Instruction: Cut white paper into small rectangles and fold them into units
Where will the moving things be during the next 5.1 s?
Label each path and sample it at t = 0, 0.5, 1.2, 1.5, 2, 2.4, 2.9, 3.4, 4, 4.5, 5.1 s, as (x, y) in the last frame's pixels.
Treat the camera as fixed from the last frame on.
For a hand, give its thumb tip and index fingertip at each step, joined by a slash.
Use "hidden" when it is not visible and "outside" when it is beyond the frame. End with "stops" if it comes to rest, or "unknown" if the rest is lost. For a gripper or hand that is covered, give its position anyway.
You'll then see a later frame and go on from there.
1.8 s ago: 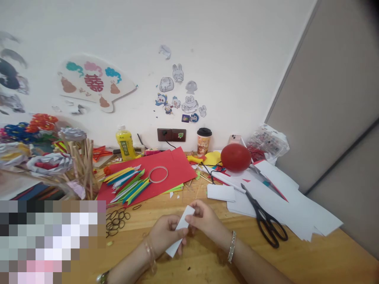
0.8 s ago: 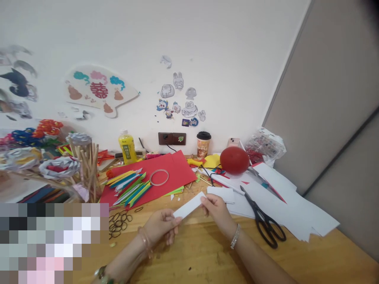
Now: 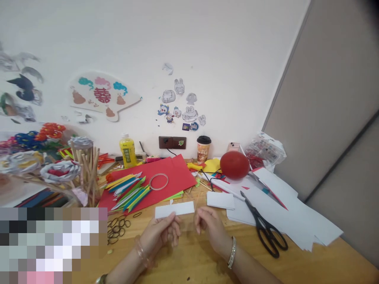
small folded white paper rectangle: (175, 210) (175, 215) (177, 217) (175, 218) (182, 211) (186, 211) stops
left hand: (177, 213)/(179, 224) (181, 214)/(182, 226) (180, 217)/(184, 220) (174, 220)/(178, 227) (185, 225)/(184, 221) (189, 230)/(190, 224) (189, 229)/(189, 227) (191, 232)/(189, 226) (191, 232)/(188, 226) (190, 229)/(186, 228) (189, 229)/(185, 228)
right hand: (198, 208)/(197, 222) (186, 227)/(182, 223) (187, 232)/(181, 229) (187, 238)/(178, 232) (187, 227)/(184, 230) (187, 225)/(189, 224) (188, 223)/(190, 220) (188, 224)/(189, 220) (190, 227)/(188, 220) (190, 227)/(188, 220) (193, 216)/(192, 207)

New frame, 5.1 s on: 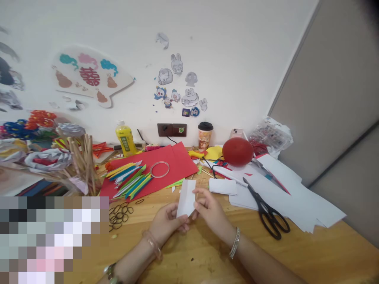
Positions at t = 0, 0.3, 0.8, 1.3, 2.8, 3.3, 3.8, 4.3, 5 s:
small folded white paper rectangle: (187, 199) (186, 198) (192, 210) (193, 225) (195, 231) (196, 230) (197, 234) (196, 236) (192, 231)
left hand: (191, 216)/(187, 214) (189, 211)/(185, 216) (184, 208)/(177, 214) (187, 209)/(184, 216) (186, 208)/(183, 217) (187, 209)/(184, 218) (187, 210)/(183, 219) stops
right hand: (195, 202)/(194, 194) (188, 210)/(190, 193) (196, 205)/(198, 208) (192, 210)/(187, 207) (187, 215)/(187, 210) (187, 211)/(190, 214) (187, 213)/(191, 215) (188, 213)/(187, 206) (190, 213)/(185, 204)

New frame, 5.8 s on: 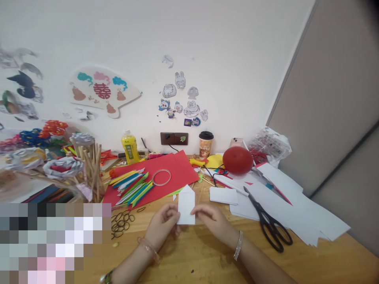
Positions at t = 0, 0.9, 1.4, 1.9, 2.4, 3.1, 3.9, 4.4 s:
small folded white paper rectangle: (187, 206) (189, 206) (189, 206) (190, 205) (190, 204) (189, 206) (189, 208) (192, 219)
left hand: (183, 212)/(179, 213) (189, 218)/(187, 219) (193, 222)/(190, 227) (187, 216)/(186, 227) (188, 216)/(188, 227) (194, 222)/(189, 229) (193, 223)/(188, 231) (186, 226)/(184, 234)
right hand: (198, 214)/(191, 216) (191, 218)/(194, 214) (191, 216)/(194, 214) (191, 218)/(194, 218) (191, 217)/(195, 219) (191, 218)/(194, 218) (199, 213)/(199, 203) (199, 214)/(199, 214)

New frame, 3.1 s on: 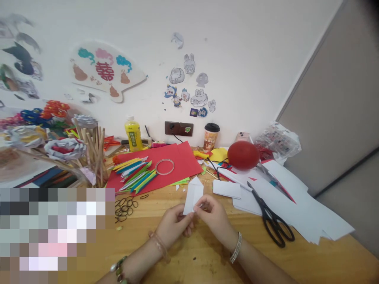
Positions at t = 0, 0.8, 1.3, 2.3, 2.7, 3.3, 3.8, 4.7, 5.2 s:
small folded white paper rectangle: (193, 196) (193, 199) (195, 209) (201, 223) (200, 222) (201, 224) (200, 225) (197, 227) (196, 220)
left hand: (198, 212)/(192, 219) (197, 213)/(191, 220) (190, 216)/(187, 223) (193, 207)/(190, 219) (195, 210)/(190, 219) (194, 209)/(190, 221) (194, 211)/(191, 219) (190, 210)/(187, 221) (189, 209)/(187, 211)
right hand: (195, 208)/(198, 209) (202, 204)/(203, 194) (202, 205)/(203, 205) (200, 211)/(194, 212) (194, 213)/(195, 212) (193, 208)/(196, 210) (193, 212)/(196, 212) (198, 208)/(194, 203) (199, 213)/(196, 199)

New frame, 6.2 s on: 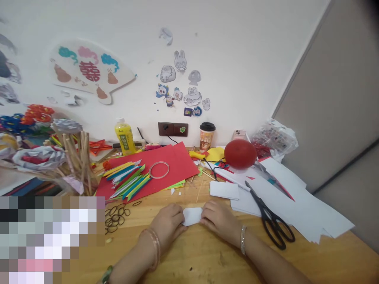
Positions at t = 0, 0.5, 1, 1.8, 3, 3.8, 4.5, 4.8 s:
left hand: (187, 224)/(184, 225) (187, 223)/(185, 228) (140, 207)/(138, 202) (78, 236)/(64, 224) (75, 235)/(64, 218) (185, 224)/(187, 227) (185, 216)/(184, 222) (185, 215)/(183, 222)

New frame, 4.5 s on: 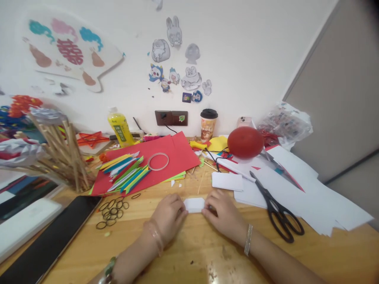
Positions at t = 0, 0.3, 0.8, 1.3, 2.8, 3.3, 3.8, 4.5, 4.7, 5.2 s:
small folded white paper rectangle: (194, 205) (194, 205) (194, 205) (194, 205) (184, 215) (190, 207) (192, 209) (191, 206) stops
left hand: (185, 209)/(184, 215) (185, 208)/(183, 214) (185, 208)/(183, 209) (182, 224)/(192, 209) (179, 216)/(181, 202) (180, 216)/(187, 209) (179, 214)/(188, 211) (182, 207)/(181, 214) (183, 206)/(180, 215) (180, 204)/(180, 212)
right hand: (204, 209)/(207, 212) (203, 207)/(207, 212) (204, 206)/(207, 209) (204, 206)/(207, 206) (204, 213)/(195, 215) (201, 213)/(200, 216) (203, 214)/(197, 209) (202, 209)/(201, 212) (203, 206)/(202, 210) (201, 207)/(202, 208)

